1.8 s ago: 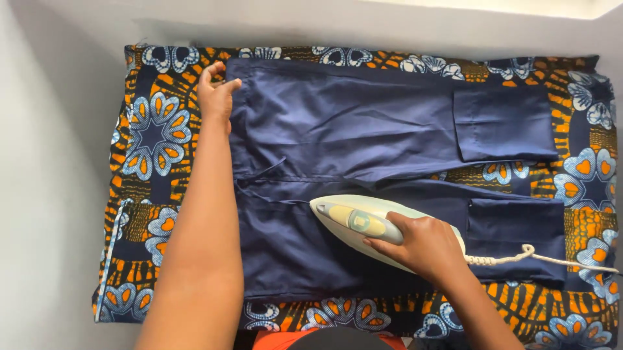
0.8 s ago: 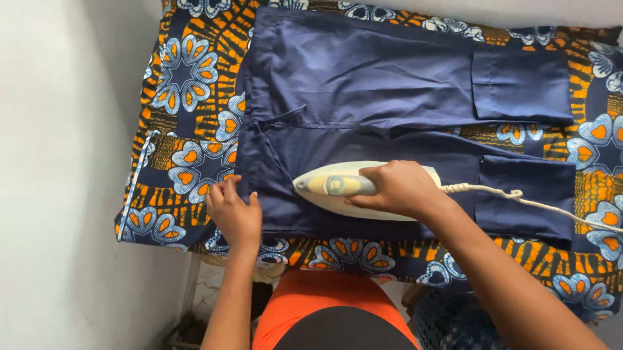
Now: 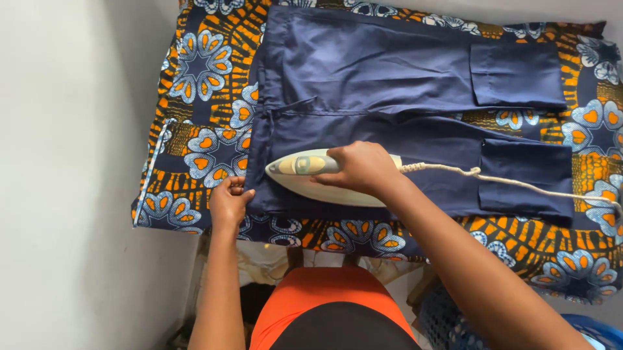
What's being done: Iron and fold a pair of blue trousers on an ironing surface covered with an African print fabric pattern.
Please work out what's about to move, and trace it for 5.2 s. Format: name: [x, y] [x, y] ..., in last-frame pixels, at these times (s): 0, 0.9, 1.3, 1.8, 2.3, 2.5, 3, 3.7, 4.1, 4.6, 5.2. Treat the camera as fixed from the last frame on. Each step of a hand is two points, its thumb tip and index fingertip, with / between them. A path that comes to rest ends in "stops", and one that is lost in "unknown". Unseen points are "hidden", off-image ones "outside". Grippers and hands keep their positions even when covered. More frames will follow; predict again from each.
cream electric iron: [331, 175] [325, 181] [392, 183] [372, 160] [330, 151] [324, 149] [355, 154] [358, 158] [366, 153] [334, 142] [401, 159]
left hand: [254, 193]/[244, 182] [255, 213]/[242, 193] [243, 210]/[235, 187] [297, 176]/[274, 147] [276, 168]/[258, 146] [248, 134]/[237, 123] [254, 130]/[253, 130] [252, 138]/[248, 133] [253, 137]/[249, 131] stops
right hand: [312, 186]/[330, 166] [318, 199]/[331, 177] [385, 200]/[396, 182] [357, 150]/[381, 143] [311, 149]/[336, 141] [303, 148]/[328, 139] [341, 154]/[363, 147] [345, 159]/[366, 151] [353, 159]/[370, 150] [316, 142]/[337, 138] [392, 157]/[410, 153]

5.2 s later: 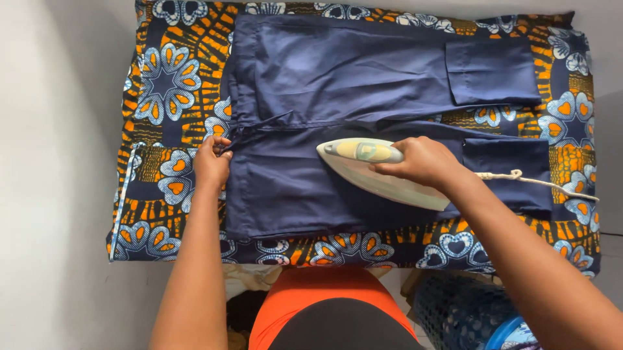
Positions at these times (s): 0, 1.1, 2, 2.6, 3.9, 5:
cream electric iron: [384, 168] [404, 174] [373, 216] [431, 218] [454, 242] [444, 191]
left hand: [232, 154]/[227, 145] [308, 184]/[282, 151] [293, 187]/[270, 165] [291, 190]/[268, 168] [289, 192]/[272, 172] [289, 192]/[273, 172]
right hand: [373, 169]/[392, 160] [393, 161]/[407, 168] [358, 231]/[376, 219] [422, 206]/[432, 214] [446, 226]/[457, 239] [451, 170]/[457, 192]

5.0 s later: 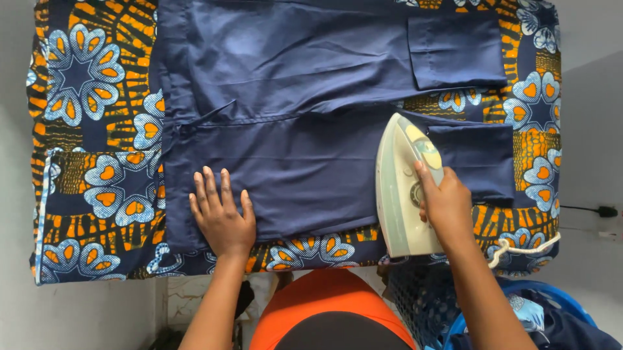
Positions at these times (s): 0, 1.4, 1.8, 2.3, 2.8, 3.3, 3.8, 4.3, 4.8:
cream electric iron: [411, 185] [327, 178] [328, 162] [329, 168] [260, 174] [236, 173] [219, 189] [215, 213] [197, 223]
navy blue trousers: [326, 112] [326, 112] [326, 112] [326, 112] [326, 112] [326, 112] [319, 112] [311, 108] [312, 110]
left hand: [245, 192]/[224, 170] [240, 193]/[218, 171] [239, 194]/[217, 172] [239, 196]/[207, 174] [184, 184]/[158, 170] [174, 216]/[138, 211] [196, 240]/[189, 246] [191, 236]/[179, 238] [189, 247]/[177, 246]
right hand: [417, 163]/[425, 184] [307, 189]/[328, 168] [317, 178]/[336, 158] [311, 171]/[333, 154] [243, 186]/[266, 164] [211, 178]/[236, 157] [197, 204]/[221, 178] [175, 224]/[220, 207] [162, 242]/[203, 216]

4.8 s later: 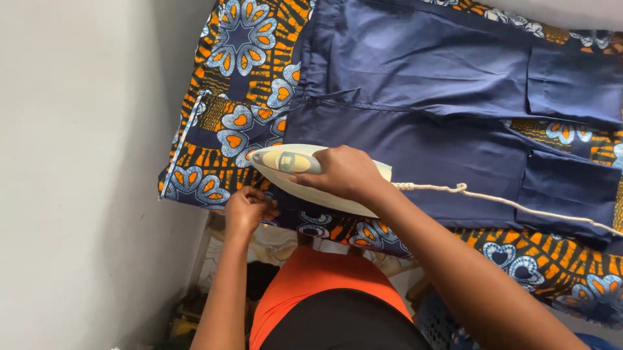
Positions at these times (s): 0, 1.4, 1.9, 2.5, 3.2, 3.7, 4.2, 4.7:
cream electric iron: [319, 175] [417, 186] [388, 175] [375, 182] [388, 173] [413, 172] [447, 220] [474, 221]
navy blue trousers: [426, 117] [431, 123] [430, 123] [433, 123] [430, 132] stops
left hand: [273, 202]/[264, 198] [297, 146]/[281, 147] [291, 147]/[278, 145] [287, 152]/[277, 157] [276, 162]/[272, 151] [314, 159]/[315, 137] [349, 179]/[338, 147] [365, 175]/[363, 145]
right hand: [292, 179]/[321, 172] [404, 185]/[422, 178] [372, 179]/[389, 171] [357, 194]/[376, 184] [370, 166]/[390, 158] [397, 164]/[419, 169] [435, 210]/[454, 211] [466, 208]/[475, 220]

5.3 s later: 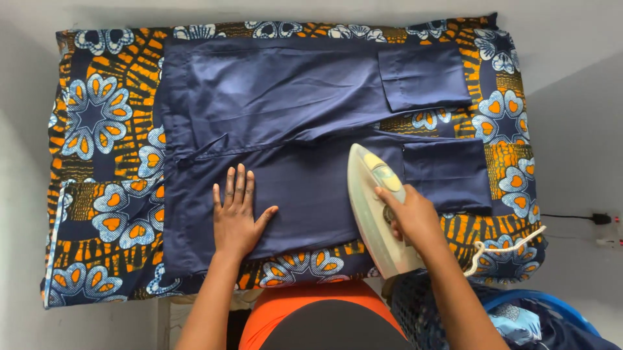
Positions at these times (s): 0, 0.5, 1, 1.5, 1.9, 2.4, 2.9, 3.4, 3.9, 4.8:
cream electric iron: [384, 208] [363, 198] [365, 171] [351, 164] [336, 179] [376, 176] [378, 216] [352, 239] [363, 234] [322, 235]
navy blue trousers: [307, 142] [309, 131] [309, 123] [304, 117] [304, 130] [304, 130] [304, 130] [304, 130] [321, 123] [315, 119]
left hand: [276, 207]/[248, 171] [298, 145]/[301, 123] [300, 118]/[297, 107] [290, 122]/[284, 111] [263, 153]/[260, 151] [289, 185]/[265, 153] [287, 189]/[267, 158] [256, 218]/[245, 205] [241, 239]/[233, 237] [260, 231]/[261, 239]
right hand: [378, 190]/[390, 201] [350, 187]/[365, 192] [356, 156]/[371, 162] [340, 159]/[360, 147] [320, 177]/[341, 165] [369, 153]/[383, 167] [371, 202]/[386, 214] [338, 257]/[349, 234] [350, 236]/[364, 218] [303, 227]/[330, 217]

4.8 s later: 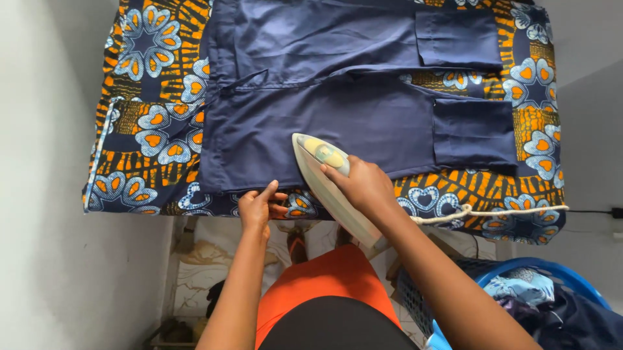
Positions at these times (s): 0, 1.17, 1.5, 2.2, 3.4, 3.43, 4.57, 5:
cream electric iron: [339, 183] [364, 185] [397, 193] [430, 173] [387, 153] [388, 151] [435, 195] [411, 132]
navy blue trousers: [341, 80] [342, 83] [343, 83] [343, 82] [332, 92] stops
left hand: [276, 183]/[275, 193] [271, 184]/[269, 194] [270, 184]/[269, 193] [268, 185]/[270, 200] [320, 169]/[302, 140] [319, 169]/[302, 140] [302, 158]/[304, 139] [276, 160]/[258, 140]
right hand: [322, 169]/[347, 170] [353, 175]/[374, 174] [390, 179]/[405, 184] [421, 153]/[439, 167] [379, 129]/[396, 142] [380, 125]/[397, 139] [420, 179]/[430, 184] [379, 147]/[397, 135]

